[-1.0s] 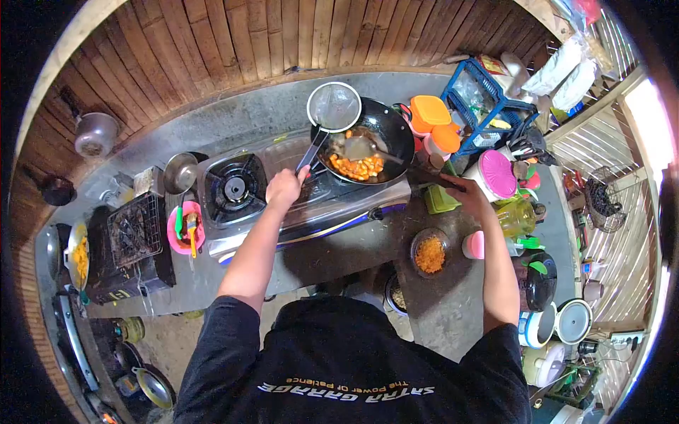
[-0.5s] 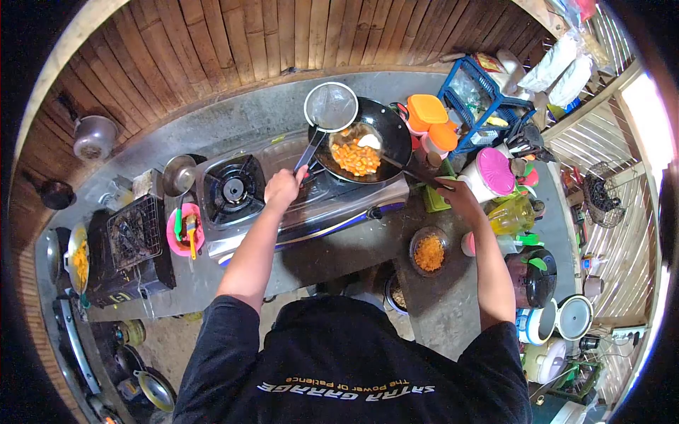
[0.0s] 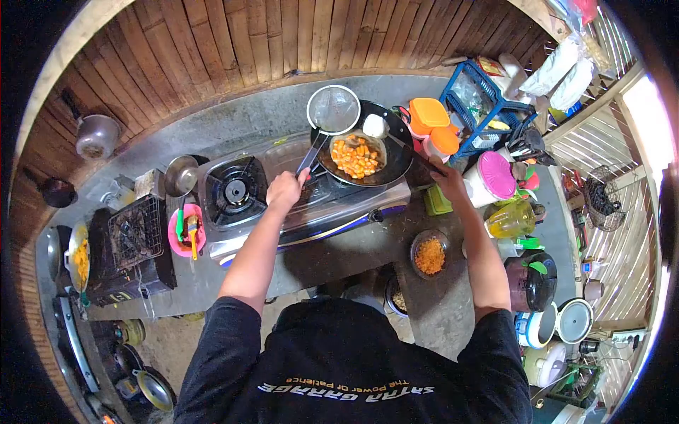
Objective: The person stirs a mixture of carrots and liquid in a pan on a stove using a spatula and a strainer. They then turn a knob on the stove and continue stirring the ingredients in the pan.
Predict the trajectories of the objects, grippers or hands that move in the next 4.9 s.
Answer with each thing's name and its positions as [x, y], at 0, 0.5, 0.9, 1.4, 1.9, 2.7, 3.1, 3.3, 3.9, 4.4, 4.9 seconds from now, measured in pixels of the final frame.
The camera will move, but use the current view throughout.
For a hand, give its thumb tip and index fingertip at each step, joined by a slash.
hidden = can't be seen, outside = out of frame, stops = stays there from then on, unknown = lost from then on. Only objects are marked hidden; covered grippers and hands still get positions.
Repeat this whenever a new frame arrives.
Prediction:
metal spatula with dark handle: [403, 146] [395, 167] [407, 164] [408, 152] [384, 167] [401, 169] [413, 148] [395, 161] [393, 150] [396, 171] [407, 177]
right hand: [431, 174]/[432, 163] [438, 194]/[434, 181] [439, 193]/[439, 180] [438, 185]/[440, 174] [420, 186]/[413, 176] [439, 200]/[430, 184] [438, 178]/[439, 167] [424, 188]/[425, 177] [416, 174]/[418, 165] [444, 201]/[437, 184] [453, 206]/[440, 192]

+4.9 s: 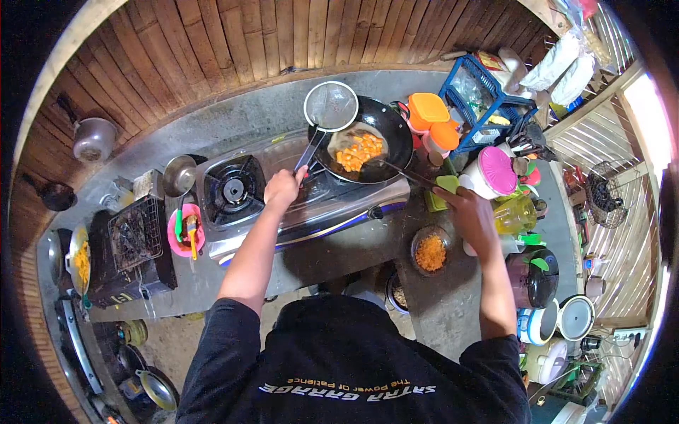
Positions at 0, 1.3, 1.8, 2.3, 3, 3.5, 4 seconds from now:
metal spatula with dark handle: [406, 174] [398, 150] [403, 153] [387, 171] [379, 153] [416, 144] [400, 161]
right hand: [453, 204]/[440, 189] [415, 179]/[419, 171] [429, 195]/[432, 180] [419, 202]/[419, 191] [414, 174]/[409, 163] [451, 175]/[449, 163] [435, 187]/[433, 175]

